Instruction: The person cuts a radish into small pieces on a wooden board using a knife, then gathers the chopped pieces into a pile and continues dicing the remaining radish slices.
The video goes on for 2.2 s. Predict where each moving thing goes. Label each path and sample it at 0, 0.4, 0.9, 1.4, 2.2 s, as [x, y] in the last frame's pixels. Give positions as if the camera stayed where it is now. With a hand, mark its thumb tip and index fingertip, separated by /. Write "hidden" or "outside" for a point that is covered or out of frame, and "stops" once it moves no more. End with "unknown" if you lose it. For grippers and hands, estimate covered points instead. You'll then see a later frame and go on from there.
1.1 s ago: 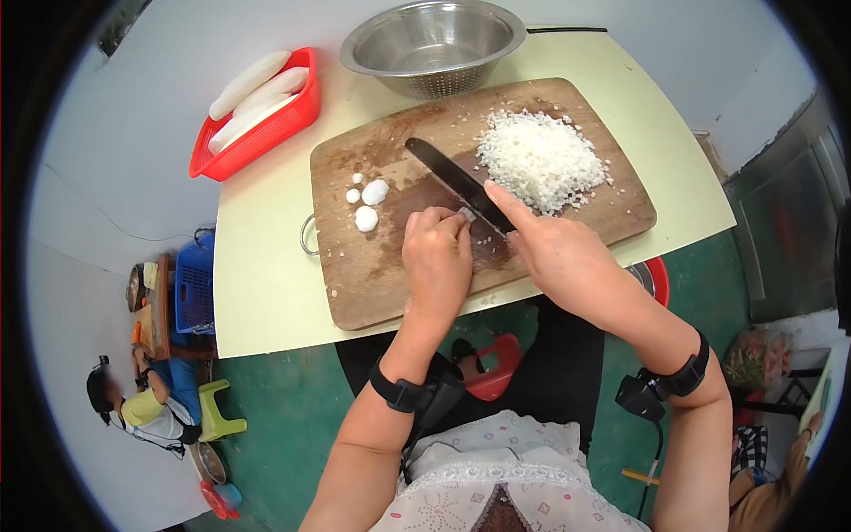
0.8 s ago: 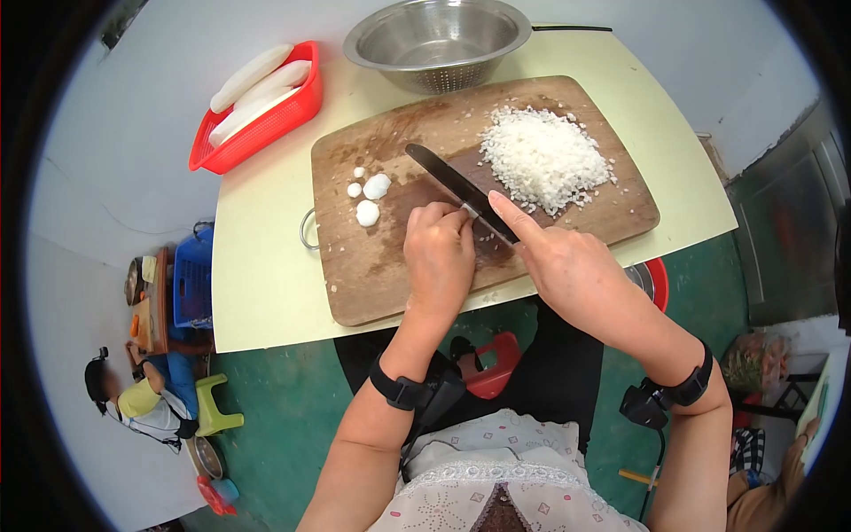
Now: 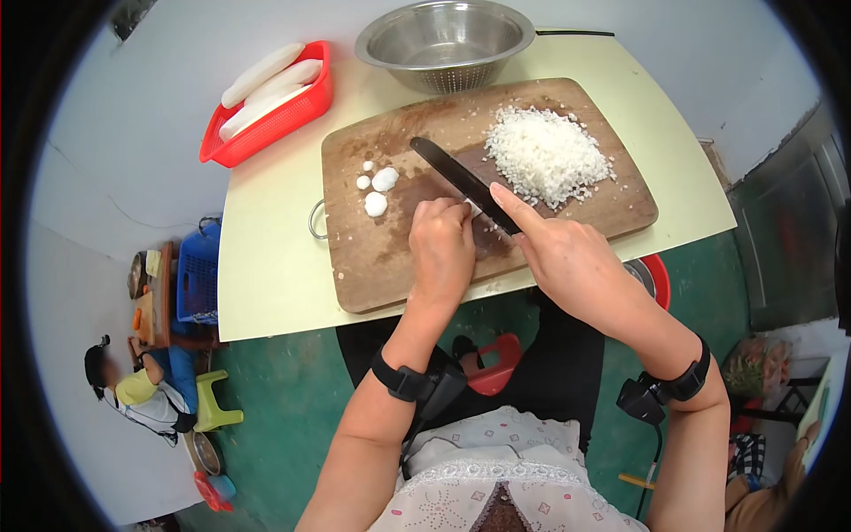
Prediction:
dark-bladed kitchen knife: [468, 186] [449, 178] [467, 192] [451, 186] [437, 190]
right hand: [527, 245]/[509, 185] [506, 230]/[482, 175] [524, 245]/[506, 190] [503, 237]/[480, 181] [513, 249]/[476, 193]

